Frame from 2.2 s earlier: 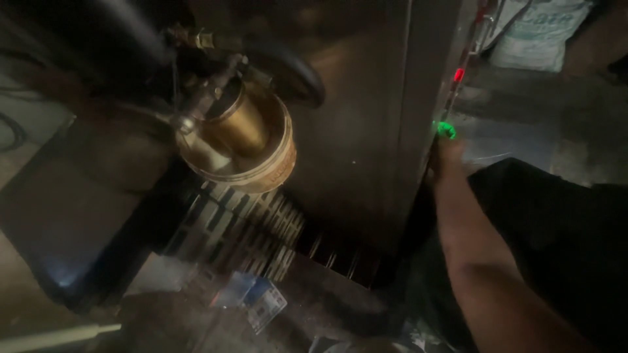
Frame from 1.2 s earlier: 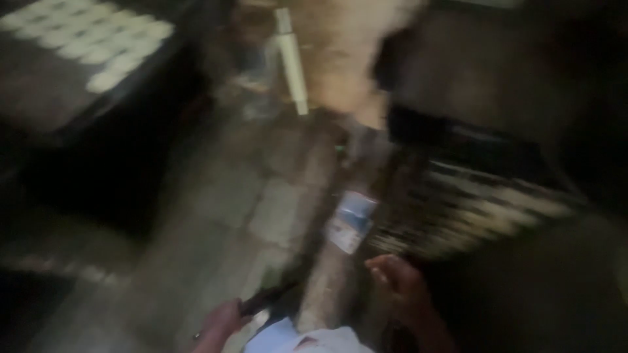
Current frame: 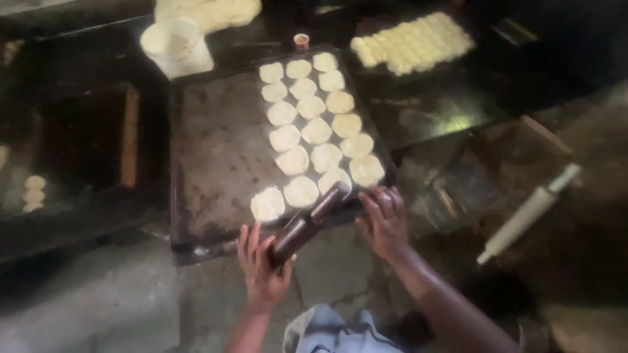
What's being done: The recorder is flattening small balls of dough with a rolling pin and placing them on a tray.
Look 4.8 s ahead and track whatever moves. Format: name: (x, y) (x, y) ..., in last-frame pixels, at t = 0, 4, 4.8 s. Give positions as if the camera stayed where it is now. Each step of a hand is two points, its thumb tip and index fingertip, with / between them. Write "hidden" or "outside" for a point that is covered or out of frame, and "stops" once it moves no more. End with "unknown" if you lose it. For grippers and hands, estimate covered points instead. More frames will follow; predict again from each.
dark wooden rolling pin: (299, 231) (299, 232) (288, 216)
left hand: (290, 254)/(270, 238) (315, 229)/(308, 230) (305, 210)/(297, 213)

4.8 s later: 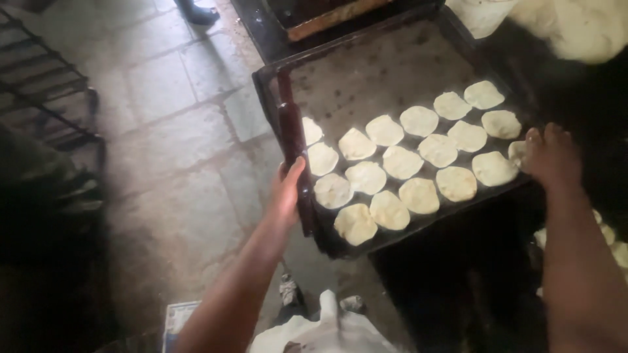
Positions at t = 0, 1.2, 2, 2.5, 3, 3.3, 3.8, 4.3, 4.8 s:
dark wooden rolling pin: (293, 147) (266, 173) (305, 158) (371, 188) (339, 177) (340, 175) (286, 173) (274, 183) (291, 167)
large dark baking tray: (392, 132) (372, 119) stops
yellow-handled dough scraper: hidden outside outside outside outside outside outside (516, 321) (377, 299)
left hand: (301, 160)/(304, 159) (257, 204)/(262, 180) (293, 203)/(299, 169) (343, 236)/(350, 195) (310, 226)/(322, 188) (313, 228)/(323, 190) (264, 223)/(272, 184) (251, 229)/(254, 197) (264, 219)/(267, 191)
right hand: (532, 137)/(542, 136) outside outside outside unknown

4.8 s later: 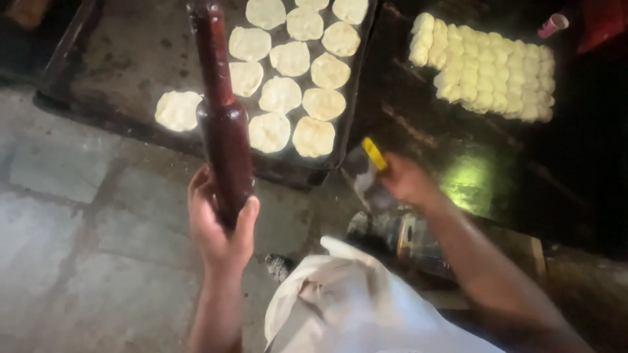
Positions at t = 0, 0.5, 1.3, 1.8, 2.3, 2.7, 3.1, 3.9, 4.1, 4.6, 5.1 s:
dark wooden rolling pin: (225, 132) (248, 106) (321, 109) (315, 123) (450, 141) (461, 157) (433, 181) (251, 201) (233, 207) (235, 153) (387, 96)
yellow-handled dough scraper: (369, 175) (588, 200) (605, 190) stops
piece of dough: (447, 91) (447, 91) (447, 91) (495, 130) (464, 180) (464, 180) (462, 173) (230, 109) (189, 77) stops
piece of dough: (468, 97) (468, 97) (468, 97) (468, 97) (468, 97) (468, 97) (468, 97) (468, 97) (468, 97) (468, 97) (484, 160)
left hand: (254, 201)/(226, 178) (274, 170)/(255, 150) (323, 169)/(300, 141) (320, 176)/(294, 154) (431, 161)/(425, 132) (458, 159)/(440, 135) (416, 189)/(436, 170) (227, 233)/(199, 205) (216, 239)/(187, 216) (224, 186)/(194, 164) (359, 125)/(351, 87)
right hand: (378, 176)/(384, 166) (599, 207)/(598, 205) (391, 139)/(392, 126) (492, 136)/(497, 110) (478, 200)/(478, 182) (524, 155)/(520, 153) (473, 168)/(481, 159) (242, 93)/(243, 89) (213, 95)/(200, 88) (430, 112)/(428, 99) (484, 163)/(494, 141)

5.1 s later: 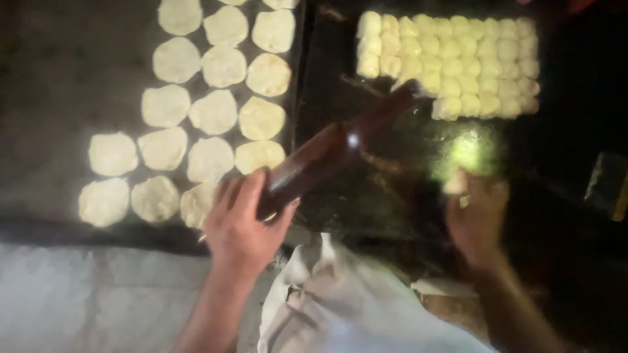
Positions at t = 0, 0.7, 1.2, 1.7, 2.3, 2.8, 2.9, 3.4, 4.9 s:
dark wooden rolling pin: (312, 163) (428, 182) (398, 228) (208, 284) (162, 270) (271, 186) (302, 175) (403, 187) (175, 293)
piece of dough: (456, 183) (450, 200) (442, 196) (226, 161) (114, 107) stops
piece of dough: (447, 108) (447, 108) (447, 108) hidden hidden (482, 136) (466, 179) (445, 205) (107, 54)
left hand: (288, 200)/(264, 168) (425, 184)/(406, 156) (378, 236)/(402, 212) (198, 309)/(157, 290) (163, 302)/(120, 290) (243, 222)/(214, 190) (273, 212)/(249, 176) (400, 196)/(404, 157) (170, 318)/(137, 300)
right hand: (458, 185)/(466, 160) (514, 172)/(509, 174) (447, 188)/(457, 170) (239, 152)/(236, 137) (281, 125)/(271, 122) (480, 148)/(490, 126) (461, 184)/(477, 153) (497, 215)/(489, 213) (135, 72)/(125, 59)

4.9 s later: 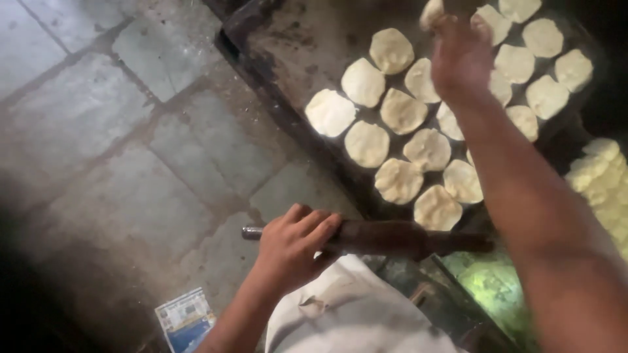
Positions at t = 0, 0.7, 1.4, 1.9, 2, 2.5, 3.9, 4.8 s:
dark wooden rolling pin: (371, 238) (469, 185) (619, 285) (576, 306) (550, 327) (540, 345) (546, 229) (610, 286)
piece of dough: (433, 15) (419, 29) stops
piece of dough: hidden hidden (582, 338) (596, 344) (596, 344) (552, 337) (449, 8) (449, 8)
piece of dough: (589, 219) (589, 219) (589, 219) (589, 219) (589, 219) (589, 219) (627, 264) (545, 336)
left hand: (336, 250)/(342, 219) (430, 205)/(437, 167) (570, 285)/(614, 257) (600, 316)/(586, 282) (575, 324)/(576, 290) (478, 312)/(528, 303) (483, 227)/(519, 194) (557, 283)/(597, 254)
right hand: (444, 45)/(446, 30) (607, 267)/(621, 255) (530, 345)/(570, 330) outside outside (565, 342)/(570, 338) outside (541, 345)/(563, 324)

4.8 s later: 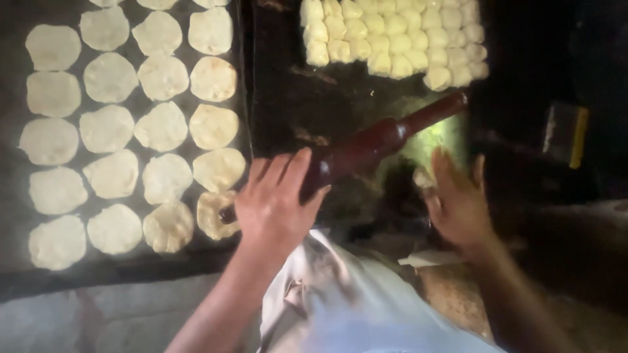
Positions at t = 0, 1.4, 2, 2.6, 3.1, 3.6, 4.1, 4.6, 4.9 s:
dark wooden rolling pin: (348, 155) (324, 253) (159, 307) (188, 226) (274, 149) (390, 175) (388, 183) (250, 275) (162, 340)
piece of dough: (424, 180) (428, 186) outside outside outside outside hidden hidden hidden
piece of dough: (438, 78) (438, 78) (438, 78) (438, 78) (417, 167) (419, 163) (419, 163) (380, 165) (39, 236)
left hand: (323, 187)/(307, 148) (282, 263)/(286, 234) (159, 335)/(120, 322) (175, 259)/(133, 240) (252, 189)/(219, 161) (373, 183)/(370, 146) (370, 200)/(381, 166) (230, 300)/(208, 273) outside
right hand: (422, 194)/(421, 164) (427, 173)/(428, 169) outside (407, 113)/(403, 97) (424, 180)/(428, 151) (479, 177)/(477, 177) (457, 174)/(454, 167) (393, 162)/(389, 153) (70, 209)/(69, 202)

